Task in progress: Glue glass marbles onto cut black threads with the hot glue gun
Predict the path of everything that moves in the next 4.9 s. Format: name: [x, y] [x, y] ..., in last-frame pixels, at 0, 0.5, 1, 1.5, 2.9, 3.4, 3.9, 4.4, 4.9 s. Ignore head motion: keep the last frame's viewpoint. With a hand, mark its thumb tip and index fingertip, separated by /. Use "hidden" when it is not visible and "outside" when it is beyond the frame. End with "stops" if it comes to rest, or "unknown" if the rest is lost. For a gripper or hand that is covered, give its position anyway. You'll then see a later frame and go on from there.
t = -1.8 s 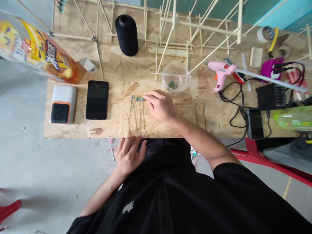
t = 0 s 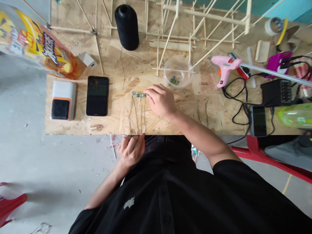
cut black thread: [199, 111] [199, 111] [199, 111] [199, 111] [203, 117] [204, 128] [213, 123] [211, 126] [195, 113]
left hand: [140, 138]/[145, 134] [143, 139]/[145, 139] [148, 143]/[145, 139] [146, 144]/[147, 142] [193, 132]/[192, 131] [207, 124]/[199, 129] [210, 127]/[208, 127] [218, 127]/[199, 126] [199, 113]/[186, 115]
right hand: [150, 94]/[142, 95] [150, 94]/[142, 95] [150, 94]/[142, 95] [153, 96]/[143, 93] [204, 114]/[204, 115] [200, 126]/[203, 131] [211, 122]/[202, 120] [209, 121]/[201, 119] [195, 112]/[190, 115]

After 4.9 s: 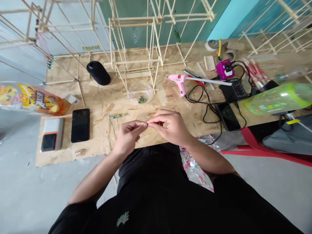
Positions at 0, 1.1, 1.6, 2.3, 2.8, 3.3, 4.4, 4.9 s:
pink hot glue gun: [179, 81] [179, 81] [179, 81] [179, 81] [179, 81] [179, 81] [191, 73] [175, 100]
yellow-green glass marble: hidden [139, 101] [143, 121] [147, 127] [152, 125] [153, 128] [149, 112] [147, 110]
cut black thread: [147, 124] [140, 122] [138, 122] [146, 128] [150, 127] [152, 129] [141, 122] [141, 120]
left hand: [150, 124]/[147, 127] [138, 123]/[141, 126] [139, 123]/[140, 123] [145, 129]/[148, 127] [153, 128]/[152, 120] [157, 130]/[156, 129] [150, 113]/[151, 115] [148, 110]/[149, 112]
right hand: [148, 123]/[147, 126] [144, 100]/[143, 102] [143, 122]/[141, 120] [147, 128]/[146, 126] [151, 128]/[154, 124] [154, 128]/[152, 129] [184, 77]/[187, 79] [173, 106]/[170, 100]

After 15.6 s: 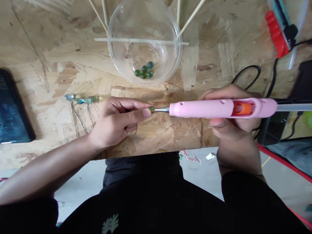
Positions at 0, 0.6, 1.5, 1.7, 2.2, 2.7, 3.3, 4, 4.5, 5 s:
yellow-green glass marble: [152, 110] [152, 110] [152, 110] [152, 111] [152, 110] [159, 123] hidden hidden hidden hidden
left hand: [155, 114]/[154, 107] [155, 115]/[153, 108] [155, 114]/[153, 110] [155, 116]/[153, 110] [155, 118]/[155, 112] [162, 129]/[162, 123] unknown

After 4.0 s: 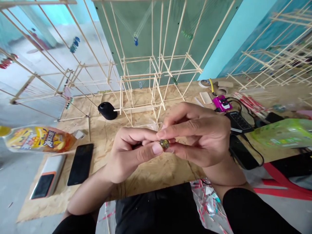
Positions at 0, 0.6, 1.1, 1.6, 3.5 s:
yellow-green glass marble: [164, 144] [162, 153] [161, 142] [180, 104] hidden
left hand: [162, 149]/[166, 143] [159, 157]/[163, 155] [158, 146]/[164, 143] [148, 123]/[150, 126] unknown
right hand: [162, 152]/[156, 144] [151, 163]/[140, 148] [160, 151]/[159, 144] [177, 112]/[175, 105] [138, 145]/[136, 118]

